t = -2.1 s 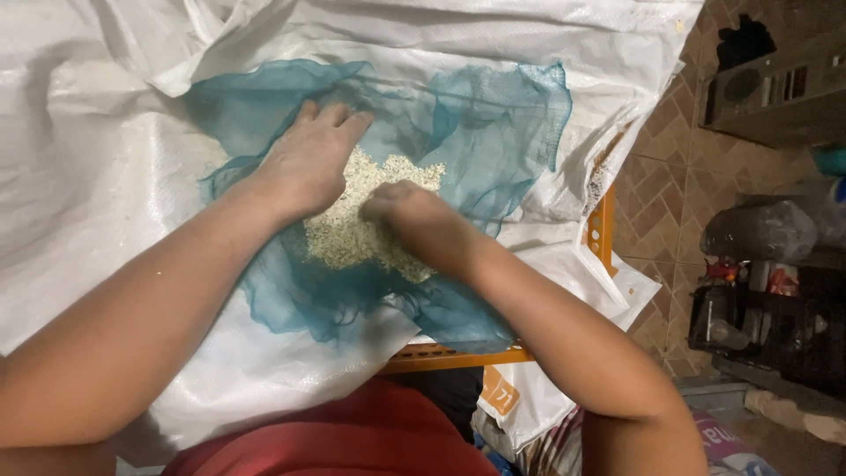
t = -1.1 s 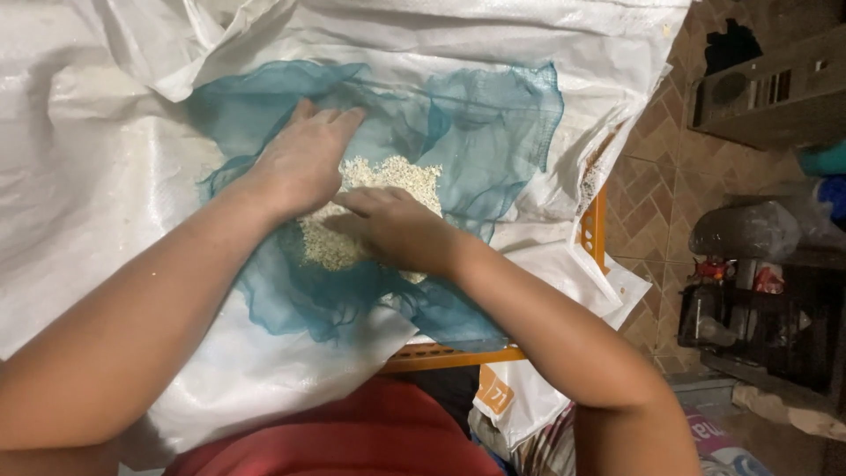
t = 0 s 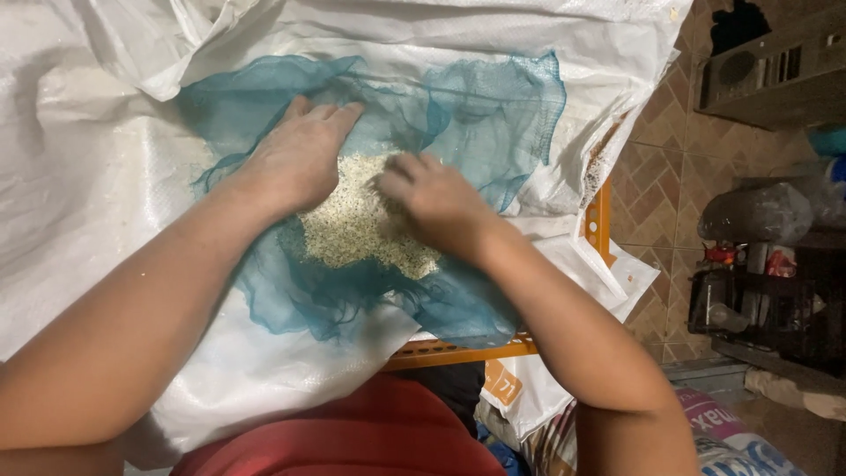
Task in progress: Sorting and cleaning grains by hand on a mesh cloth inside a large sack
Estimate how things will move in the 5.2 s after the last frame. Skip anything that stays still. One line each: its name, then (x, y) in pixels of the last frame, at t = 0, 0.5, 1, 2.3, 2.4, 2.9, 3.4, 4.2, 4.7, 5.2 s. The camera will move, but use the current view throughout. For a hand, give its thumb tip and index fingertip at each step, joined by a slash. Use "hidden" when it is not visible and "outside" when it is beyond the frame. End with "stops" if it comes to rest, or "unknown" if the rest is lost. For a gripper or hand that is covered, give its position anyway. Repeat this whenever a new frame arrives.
left hand: (311, 148)/(354, 110) (312, 149)/(353, 111) (323, 147)/(353, 114) (326, 151)/(355, 108) (321, 153)/(358, 106) (306, 157)/(356, 105) (298, 162)/(353, 107) (293, 167)/(354, 106) (288, 170)/(356, 105) (297, 172)/(357, 107)
right hand: (377, 227)/(378, 184) (396, 187)/(392, 179) (380, 171)/(415, 181) (372, 203)/(386, 181) (361, 217)/(361, 191) (381, 217)/(349, 205) (365, 196)/(388, 185) (403, 185)/(412, 181) (362, 223)/(351, 191) (388, 234)/(370, 233)

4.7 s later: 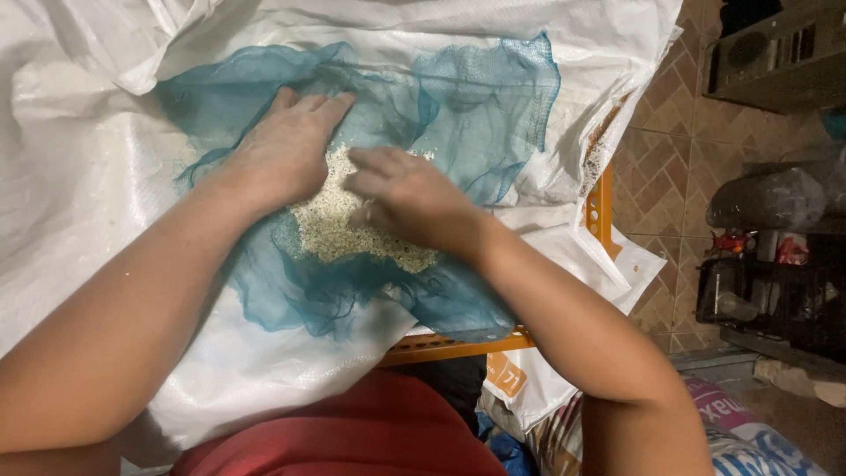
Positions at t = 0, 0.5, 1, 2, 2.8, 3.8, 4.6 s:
pile of pale grains: (348, 216) (353, 211) (361, 214) (378, 225) (375, 213) (372, 218) (372, 221)
left hand: (279, 161)/(347, 93) (287, 163)/(348, 96) (281, 164)/(347, 94) (352, 207)/(360, 186) (351, 238)/(353, 178) (339, 187)/(331, 184) (343, 184)/(345, 176)
right hand: (356, 215)/(343, 182) (384, 226)/(365, 225) (385, 175)/(397, 177) (409, 206)/(397, 178) (407, 218)/(396, 162) (391, 174)/(417, 206) (393, 187)/(376, 178)

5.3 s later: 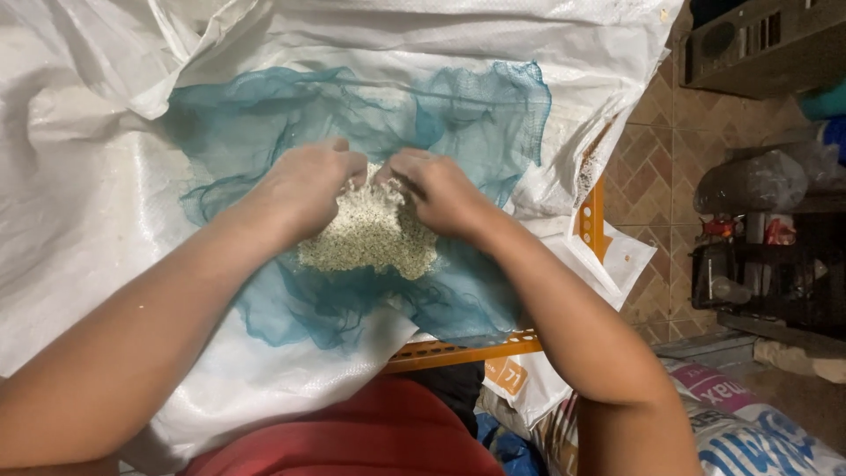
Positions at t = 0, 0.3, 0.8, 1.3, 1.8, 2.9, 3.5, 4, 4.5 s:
pile of pale grains: (368, 226) (362, 228) (346, 225) (350, 228) (361, 223) (360, 234) stops
left hand: (337, 176)/(361, 177) (343, 183)/(356, 165) (303, 170)/(322, 154) (307, 180)/(327, 160) (346, 240)/(345, 199) (344, 189)/(344, 196) (339, 171)/(337, 201) (342, 172)/(345, 196) (340, 180)/(341, 196)
right hand: (391, 183)/(381, 181) (377, 189)/(366, 192) (370, 212)/(349, 212) (365, 198)/(370, 194) (387, 225)/(377, 199) (362, 206)/(376, 213) (376, 196)/(364, 187) (365, 211)/(364, 200) (372, 202)/(369, 197)

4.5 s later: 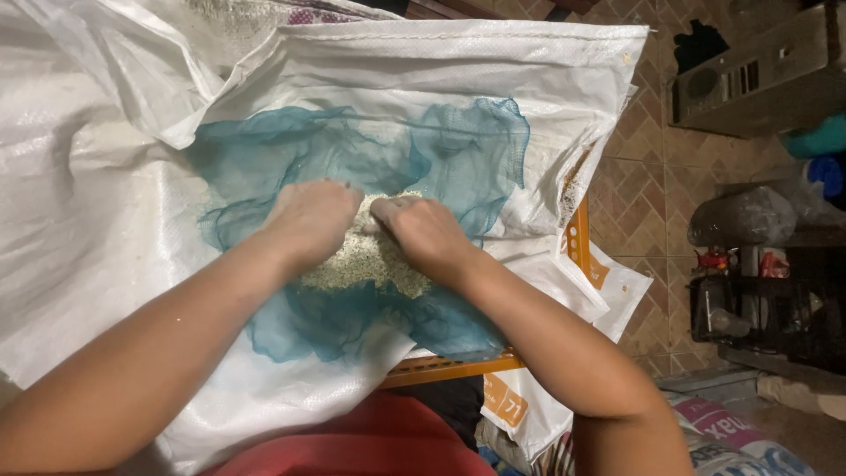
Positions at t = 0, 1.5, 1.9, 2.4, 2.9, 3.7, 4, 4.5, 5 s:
left hand: (347, 202)/(347, 218) (356, 198)/(345, 210) (357, 188)/(342, 207) (352, 202)/(343, 208) (343, 190)/(336, 199) (349, 217)/(358, 206) (360, 228)/(361, 208) (357, 218)/(359, 223) (354, 212)/(354, 230)
right hand: (376, 224)/(374, 219) (373, 233)/(369, 223) (372, 217)/(384, 219) (383, 242)/(370, 231) (375, 208)/(401, 221) (390, 230)/(382, 203) (389, 236)/(382, 204) (391, 228)/(385, 218) (396, 222)/(385, 219)

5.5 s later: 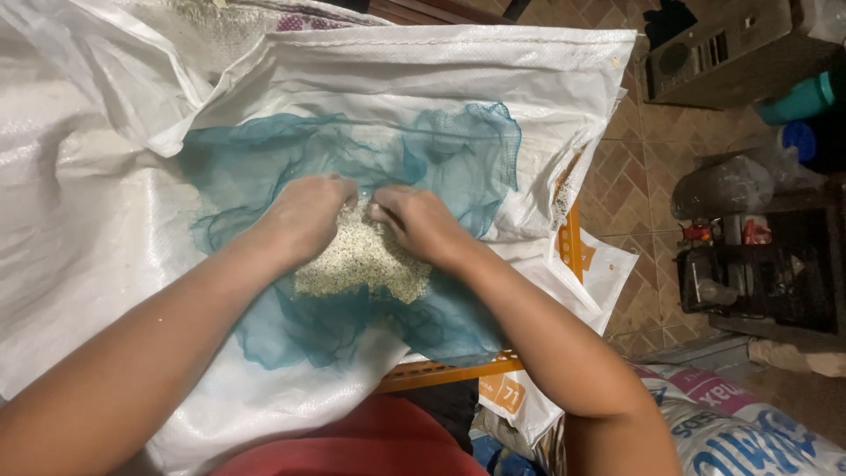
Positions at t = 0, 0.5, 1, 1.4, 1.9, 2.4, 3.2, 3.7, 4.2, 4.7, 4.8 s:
left hand: (324, 199)/(345, 201) (341, 220)/(348, 220) (358, 213)/(339, 228) (346, 235)/(354, 218) (332, 233)/(354, 209) (356, 230)/(350, 211) (353, 214)/(345, 220) (356, 257)/(360, 219) (361, 209)/(354, 203) (356, 207)/(349, 202) (352, 210)/(354, 194)
right hand: (371, 212)/(376, 213) (377, 235)/(372, 222) (373, 217)/(386, 221) (388, 243)/(378, 217) (389, 224)/(379, 222) (382, 234)/(384, 210) (384, 221)/(384, 220) (382, 260)/(379, 223) (386, 217)/(391, 214) (371, 204)/(386, 209) (385, 200)/(370, 190)

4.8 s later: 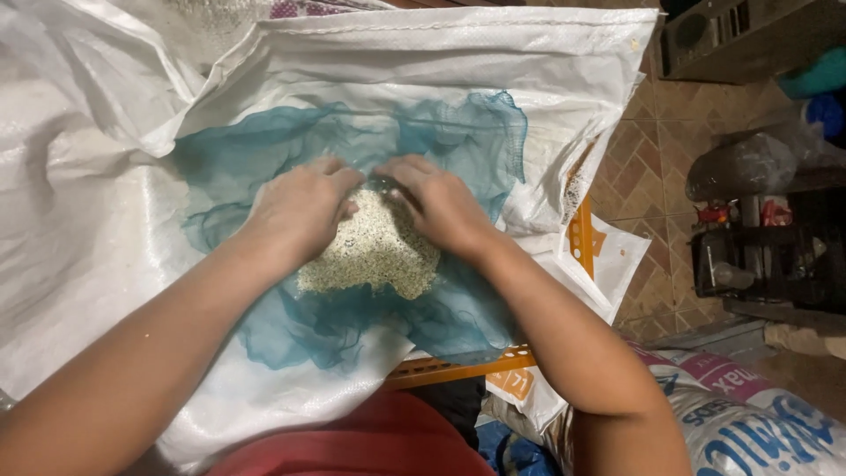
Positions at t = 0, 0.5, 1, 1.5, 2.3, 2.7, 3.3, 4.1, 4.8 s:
pile of pale grains: (369, 246) (368, 241) (375, 247) (378, 246) (367, 250) (373, 254) (373, 242) (371, 238) (363, 219)
blue mesh cloth: (358, 226) (358, 226) (358, 226) (358, 226) (358, 226) (358, 226) (357, 231) (374, 212) (374, 212)
left hand: (353, 201)/(356, 184) (339, 270)/(362, 192) (333, 224)/(348, 208) (339, 203)/(332, 210) (332, 194)/(337, 189) (352, 171)/(351, 143) (297, 128)/(299, 108) (343, 180)/(383, 150) (378, 235)/(359, 202)
right hand: (388, 191)/(372, 180) (408, 287)/(378, 209) (412, 221)/(390, 205) (381, 199)/(402, 211) (358, 223)/(372, 217) (377, 191)/(369, 175) (426, 162)/(417, 136) (405, 211)/(395, 197) (396, 245)/(392, 213)

